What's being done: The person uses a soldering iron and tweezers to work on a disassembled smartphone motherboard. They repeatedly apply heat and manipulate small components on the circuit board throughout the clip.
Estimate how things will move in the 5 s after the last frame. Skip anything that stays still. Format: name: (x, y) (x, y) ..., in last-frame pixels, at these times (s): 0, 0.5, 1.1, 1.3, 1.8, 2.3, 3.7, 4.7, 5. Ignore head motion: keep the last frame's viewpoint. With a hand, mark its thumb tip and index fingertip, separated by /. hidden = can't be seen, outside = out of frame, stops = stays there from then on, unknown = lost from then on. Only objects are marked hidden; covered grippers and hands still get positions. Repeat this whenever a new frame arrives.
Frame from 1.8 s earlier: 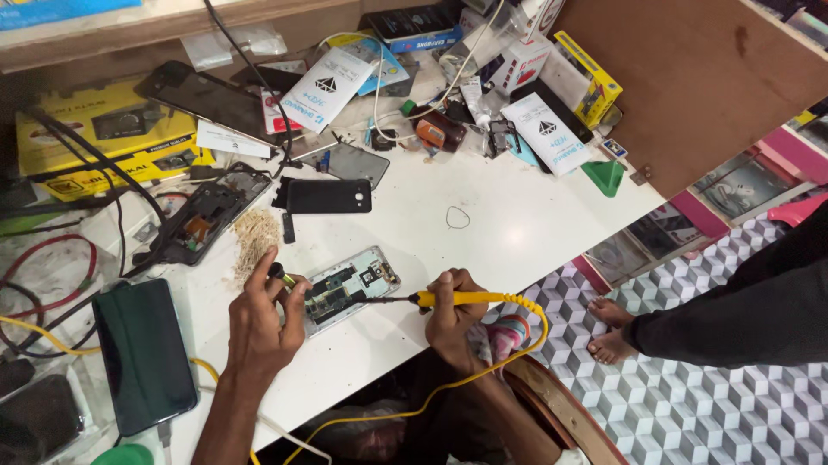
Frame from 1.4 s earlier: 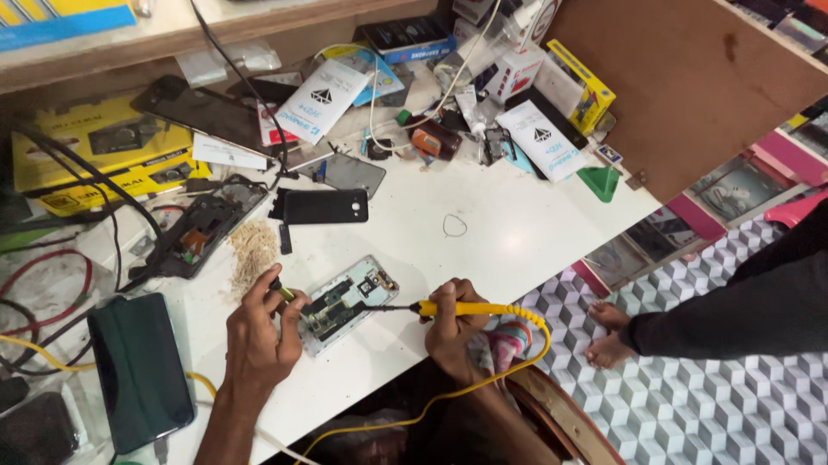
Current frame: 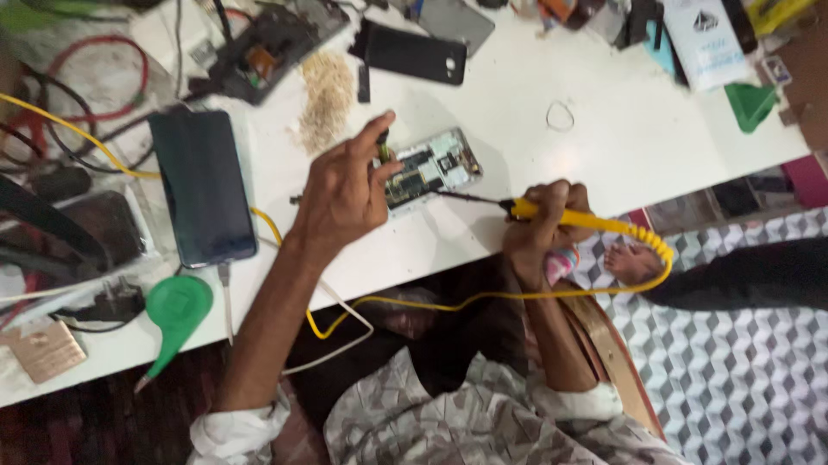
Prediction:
green and black precision screwdriver: (384, 151) (387, 153) (385, 156) (386, 157) (391, 153) (391, 150) (396, 161) (376, 146) (366, 145)
left hand: (384, 162)/(386, 111) (387, 161)/(386, 115) (387, 162)/(383, 117) (387, 162)/(385, 120) (393, 157)/(393, 110) (393, 158)/(388, 125) (400, 168)/(402, 121) (383, 152)/(374, 109) (376, 150)/(365, 115)

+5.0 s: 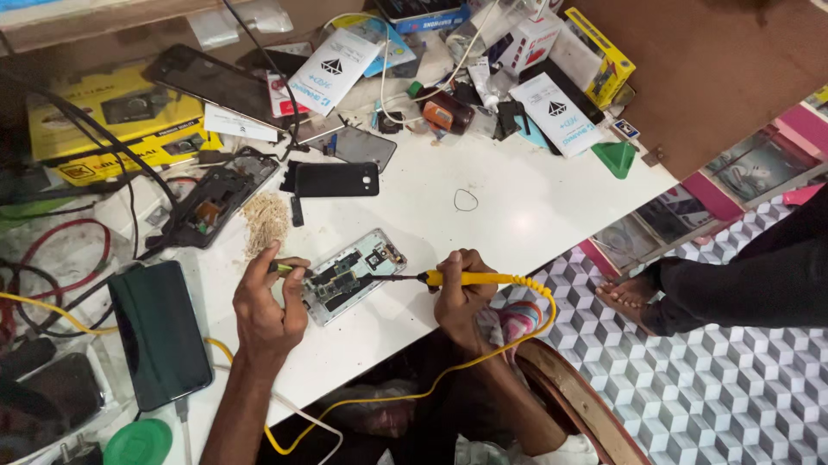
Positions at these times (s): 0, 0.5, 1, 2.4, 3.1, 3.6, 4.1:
yellow soldering iron: (453, 278) (455, 276) (444, 279) (442, 281) (443, 284) (415, 264) (421, 269)
green and black precision screwdriver: (283, 269) (295, 264) (299, 272) (302, 278) (300, 278) (308, 271) (278, 269)
left hand: (294, 271)/(276, 246) (304, 271)/(285, 238) (307, 274)/(288, 241) (316, 284)/(281, 241) (316, 284)/(279, 242) (313, 281)/(290, 231) (288, 277)/(250, 240)
right hand: (455, 255)/(445, 273) (460, 252)/(451, 271) (452, 253)/(441, 272) (452, 254)/(441, 275) (453, 259)/(441, 277) (404, 237)/(412, 261) (409, 242)/(422, 275)

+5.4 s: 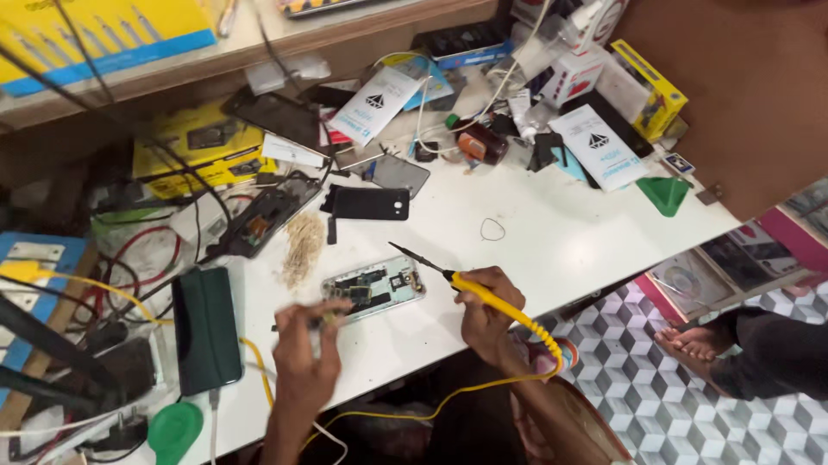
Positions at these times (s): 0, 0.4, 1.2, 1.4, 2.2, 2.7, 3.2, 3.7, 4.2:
yellow soldering iron: (476, 291) (473, 305) (463, 295) (464, 294) (468, 298) (460, 307) (448, 300) (421, 276) (418, 280)
green and black precision screwdriver: (329, 316) (310, 271) (320, 280) (314, 279) (320, 278) (327, 287) (329, 283) (336, 290) (341, 290)
left hand: (332, 324)/(334, 317) (312, 267)/(317, 260) (323, 277)/(328, 271) (316, 277)/(325, 268) (323, 282)/(331, 282) (327, 288)/(336, 288) (329, 285)/(339, 283) (336, 292)/(344, 290) (346, 290)/(350, 288)
right hand: (466, 287)/(466, 281) (470, 301)/(464, 295) (461, 300)/(458, 286) (465, 302)/(459, 283) (462, 275)/(455, 293) (454, 283)/(455, 303) (437, 282)/(447, 304) (390, 275)/(407, 280) (383, 276)/(410, 288)

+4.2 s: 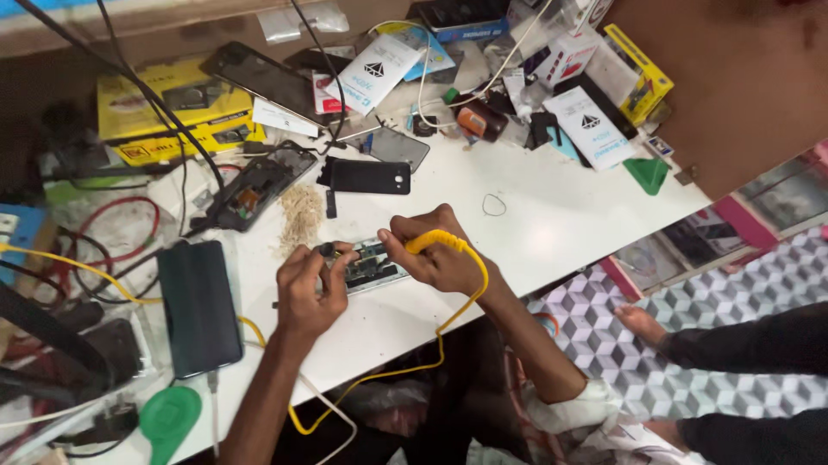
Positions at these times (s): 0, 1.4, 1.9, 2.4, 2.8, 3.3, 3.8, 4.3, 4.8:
yellow soldering iron: (419, 244) (450, 269) (484, 246) (494, 258) (494, 265) (471, 267) (473, 268) stops
green and black precision screwdriver: (336, 257) (339, 257) (330, 257) (315, 253) (322, 251) stops
left hand: (342, 258)/(347, 255) (340, 258)/(334, 229) (330, 261)/(321, 232) (318, 261)/(309, 234) stops
right hand: (384, 240)/(410, 253) (427, 253)/(449, 273) (480, 247)/(480, 234) (488, 254)/(485, 245) (490, 255)/(483, 267) (472, 251)/(461, 263) (478, 250)/(466, 265) stops

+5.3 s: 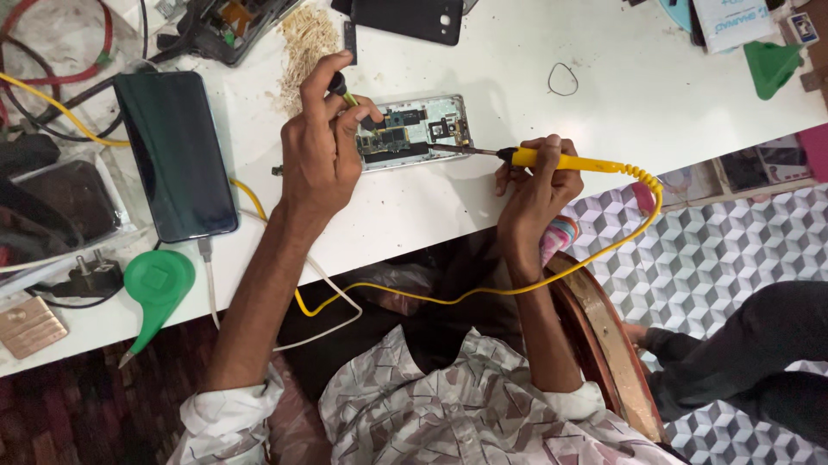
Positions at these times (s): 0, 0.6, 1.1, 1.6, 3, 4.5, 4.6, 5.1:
yellow soldering iron: (540, 159) (543, 157) (539, 155) (542, 156) (553, 144) (540, 135) stops
left hand: (347, 105)/(343, 56) (348, 101)/(338, 60) (359, 107)/(347, 64) (365, 110)/(351, 64) (344, 113)/(338, 68) (342, 119)/(324, 53) (343, 116)/(326, 50) (338, 126)/(326, 55)
right hand: (557, 138)/(528, 153) (560, 136)/(529, 148) (558, 136)/(527, 147) (559, 136)/(529, 147) (570, 119)/(540, 137) (552, 113)/(521, 126) stops

